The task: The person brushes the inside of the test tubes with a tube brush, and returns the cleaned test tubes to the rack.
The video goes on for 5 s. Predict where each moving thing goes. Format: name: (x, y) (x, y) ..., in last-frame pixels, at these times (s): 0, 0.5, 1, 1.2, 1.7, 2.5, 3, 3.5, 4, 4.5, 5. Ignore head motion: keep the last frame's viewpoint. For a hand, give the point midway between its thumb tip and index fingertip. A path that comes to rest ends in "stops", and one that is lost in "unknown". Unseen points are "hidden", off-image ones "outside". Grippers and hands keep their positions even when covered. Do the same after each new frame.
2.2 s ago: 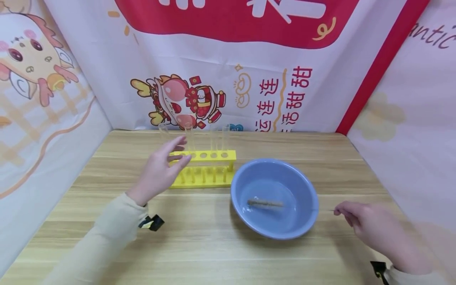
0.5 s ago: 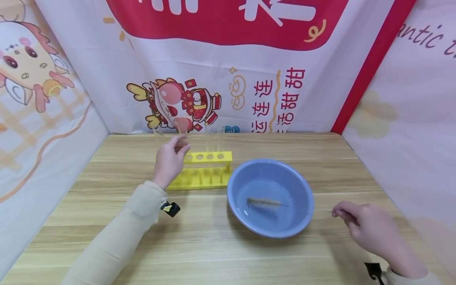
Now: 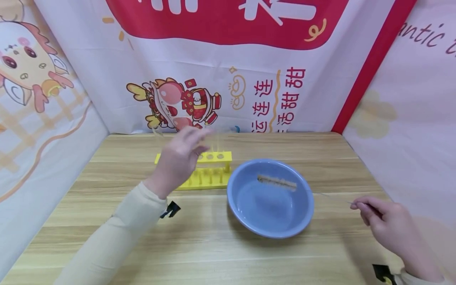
wire-handled tube brush: (296, 188) (304, 184) (299, 189) (294, 191) (284, 189) (267, 186) (260, 185) (249, 181) stops
clear glass test tube: (195, 145) (215, 166) (220, 169) (225, 172) (234, 174) (243, 180) (248, 181) (248, 180) (246, 181) (244, 180) (242, 178)
left hand: (208, 138) (220, 170) (227, 171) (231, 174) (240, 177) (248, 183) (253, 184) (258, 184) (251, 186) (245, 184) (244, 184)
right hand: (351, 206) (360, 204) (354, 206) (347, 208) (334, 207) (320, 202) (309, 199) (296, 196) (300, 187) (300, 187) (299, 191)

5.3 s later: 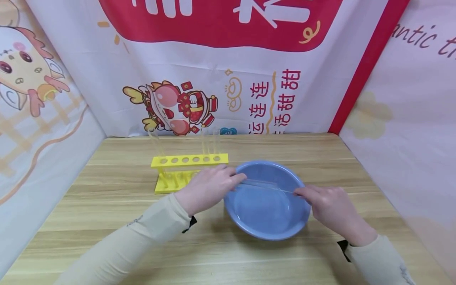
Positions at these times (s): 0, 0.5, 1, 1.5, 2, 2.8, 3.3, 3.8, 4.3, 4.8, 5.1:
wire-handled tube brush: (247, 184) (248, 185) (254, 186) (260, 187) (266, 189) (267, 186) (266, 191) (268, 191) (263, 191) (256, 188) (252, 187)
clear glass test tube: (237, 180) (235, 180) (233, 181) (231, 180) (229, 180) (223, 177) (221, 181) (225, 182) (230, 181) (238, 181) (243, 183)
left hand: (237, 185) (235, 185) (233, 182) (230, 181) (228, 182) (223, 179) (223, 181) (226, 182) (232, 182) (239, 183) (244, 184)
right hand: (296, 193) (298, 196) (304, 199) (313, 203) (317, 205) (326, 201) (337, 202) (341, 202) (332, 205) (319, 203) (312, 202)

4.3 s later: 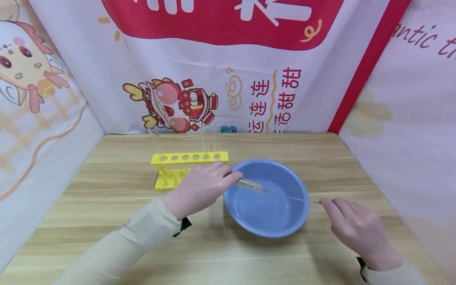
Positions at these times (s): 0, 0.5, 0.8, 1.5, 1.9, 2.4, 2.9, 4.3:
wire-handled tube brush: (263, 189) (256, 186) (253, 185) (247, 179) (247, 180) (248, 182) (249, 180) (262, 182)
clear glass test tube: (231, 179) (239, 179) (243, 181) (247, 177) (245, 178) (243, 180) (238, 176) (233, 174)
left hand: (233, 180) (240, 181) (244, 182) (247, 182) (245, 182) (243, 183) (237, 181) (232, 176)
right hand: (331, 203) (319, 201) (312, 200) (303, 185) (302, 186) (304, 189) (308, 194) (319, 201)

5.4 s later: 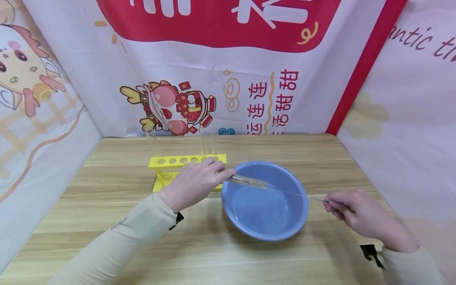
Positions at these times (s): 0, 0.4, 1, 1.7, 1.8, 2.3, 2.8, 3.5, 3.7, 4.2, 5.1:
wire-handled tube brush: (267, 186) (270, 187) (273, 188) (273, 189) (275, 192) (270, 198) (260, 196) (246, 188) (245, 186) (245, 189) (243, 182)
clear glass test tube: (225, 176) (224, 176) (222, 176) (220, 180) (221, 182) (226, 185) (236, 188) (243, 186) (244, 184) (241, 187) (231, 179)
left hand: (226, 177) (226, 177) (224, 177) (222, 180) (224, 184) (228, 186) (238, 187) (245, 187) (243, 185) (239, 189) (230, 181)
right hand: (326, 206) (328, 206) (331, 209) (336, 197) (345, 199) (339, 206) (313, 209) (297, 203) (300, 195) (300, 193) (295, 191)

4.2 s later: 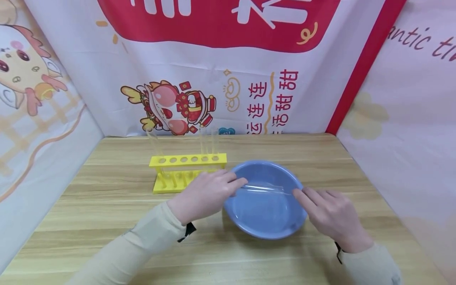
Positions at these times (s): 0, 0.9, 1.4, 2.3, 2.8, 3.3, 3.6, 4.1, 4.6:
wire-handled tube brush: (244, 188) (242, 180) (248, 180) (258, 182) (263, 183) (271, 183) (278, 185) (302, 193) (301, 188)
clear glass test tube: (240, 185) (230, 178) (229, 177) (223, 176) (220, 176) (212, 173) (214, 174) (213, 165) (222, 165)
left hand: (239, 187) (229, 180) (227, 177) (222, 176) (221, 176) (216, 177) (218, 176) (215, 169) (230, 172)
right hand: (299, 191) (294, 190) (298, 191) (312, 194) (317, 197) (325, 199) (331, 201) (353, 202) (354, 203)

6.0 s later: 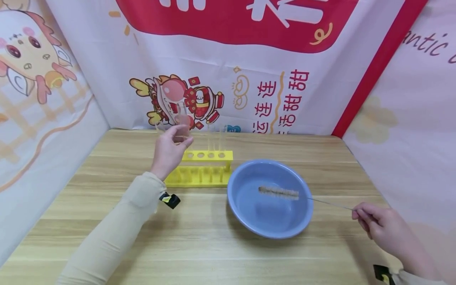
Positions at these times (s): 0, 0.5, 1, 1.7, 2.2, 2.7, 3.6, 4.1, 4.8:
wire-handled tube brush: (299, 196) (297, 197) (295, 199) (291, 200) (285, 201) (273, 202) (288, 193) (299, 189) (295, 189)
clear glass test tube: (185, 135) (188, 148) stops
clear glass test tube: (211, 150) (211, 150) (211, 150) (211, 150) (211, 150) (209, 149) (224, 166) (215, 173) (224, 174)
left hand: (188, 133) (191, 144) (190, 144) (205, 147) (210, 142) (212, 142) (229, 167) (221, 173) (228, 174)
right hand: (352, 215) (350, 217) (348, 217) (343, 215) (335, 212) (318, 206) (341, 207) (353, 207) (349, 205)

